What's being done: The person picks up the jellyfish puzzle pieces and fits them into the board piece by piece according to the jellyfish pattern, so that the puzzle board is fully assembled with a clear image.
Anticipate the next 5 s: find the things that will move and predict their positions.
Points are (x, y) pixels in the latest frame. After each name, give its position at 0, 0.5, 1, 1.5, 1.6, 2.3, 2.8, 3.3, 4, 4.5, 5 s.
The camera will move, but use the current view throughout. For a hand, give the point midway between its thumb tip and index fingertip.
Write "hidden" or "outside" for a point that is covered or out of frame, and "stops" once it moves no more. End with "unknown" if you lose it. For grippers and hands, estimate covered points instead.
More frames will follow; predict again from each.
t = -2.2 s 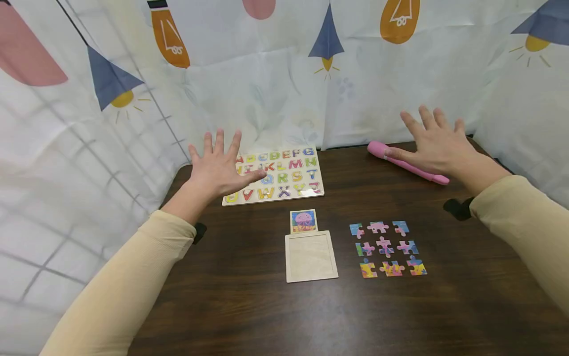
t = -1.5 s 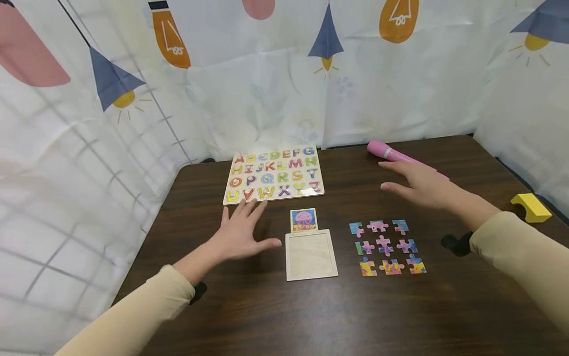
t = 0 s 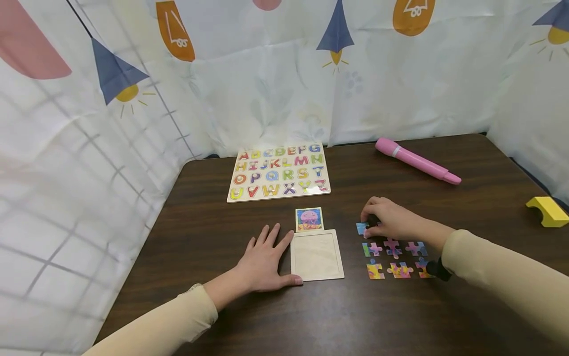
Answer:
blue corner jigsaw piece with pink patch: (363, 228) (361, 228) (341, 229) (316, 243) (309, 244) (300, 243) stops
right hand: (356, 232) (356, 229) (335, 228) (309, 246) (304, 248) (298, 250) (301, 251) (302, 251) (328, 225) (376, 220) (380, 227)

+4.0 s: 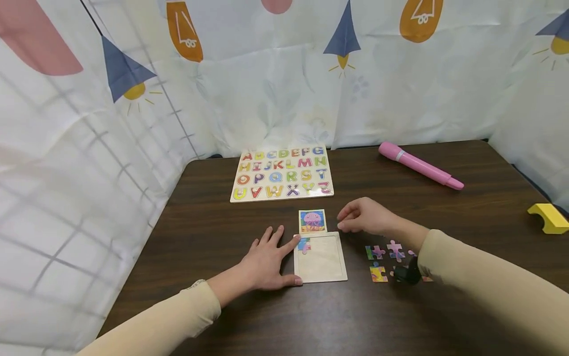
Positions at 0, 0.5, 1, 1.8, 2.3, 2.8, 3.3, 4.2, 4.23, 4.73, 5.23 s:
pink jigsaw piece with jellyfish eyes: (388, 230) (388, 230) (387, 230) (377, 228) (334, 237) (317, 243) stops
right hand: (331, 226) (380, 223) (383, 230) (373, 230) (330, 234) (313, 243) stops

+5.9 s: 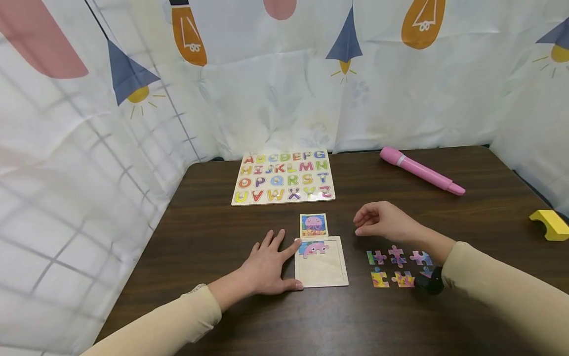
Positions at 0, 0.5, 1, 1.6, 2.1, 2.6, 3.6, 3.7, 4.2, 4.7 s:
light blue corner jigsaw piece: (413, 236) (414, 237) (413, 236) (409, 227) (364, 232) (335, 244) (330, 246) stops
right hand: (349, 230) (407, 229) (406, 236) (401, 229) (358, 232) (329, 244) stops

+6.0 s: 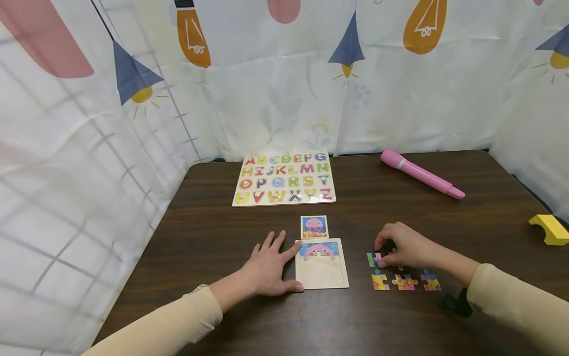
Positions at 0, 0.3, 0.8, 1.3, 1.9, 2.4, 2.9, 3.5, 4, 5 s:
green and pink jigsaw piece: (376, 259) (374, 258) (367, 251) (340, 250) (310, 262) stops
right hand: (371, 261) (368, 260) (361, 251) (333, 249) (305, 263) (303, 263) (304, 263) (305, 263) (305, 263) (366, 240)

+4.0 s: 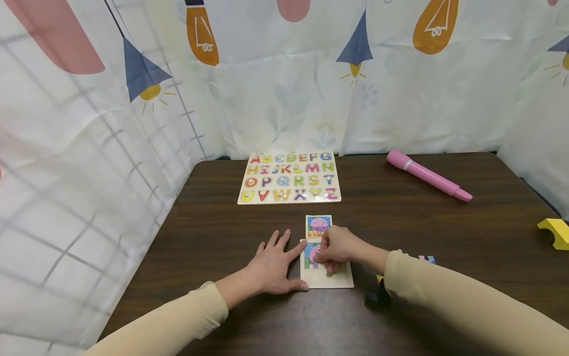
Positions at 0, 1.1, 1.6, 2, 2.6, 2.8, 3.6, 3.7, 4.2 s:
pink and purple four-tab jigsaw piece: (403, 259) (403, 259) (404, 259) (404, 257) (387, 245) (374, 242) (328, 260) (327, 260) (324, 262)
right hand: (310, 262) (371, 240) (395, 254) (393, 261) (378, 245) (367, 244) (322, 260) stops

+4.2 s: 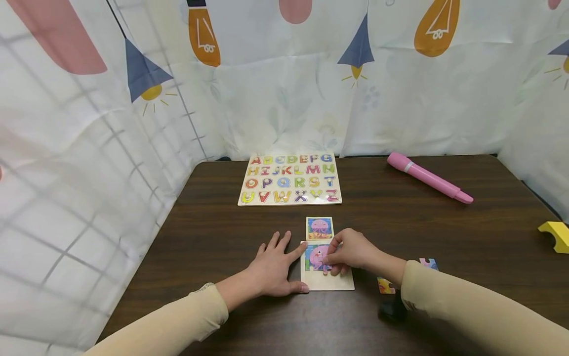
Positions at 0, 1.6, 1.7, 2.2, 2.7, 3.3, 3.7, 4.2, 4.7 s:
pink and blue edge jigsaw piece: (429, 263) (429, 263) (429, 263) (429, 263) (429, 263) (428, 265) (427, 259) (414, 250) (371, 246)
right hand: (318, 264) (321, 263) (321, 262) (346, 250) (406, 250) (426, 264) (426, 262) (411, 250) (367, 248)

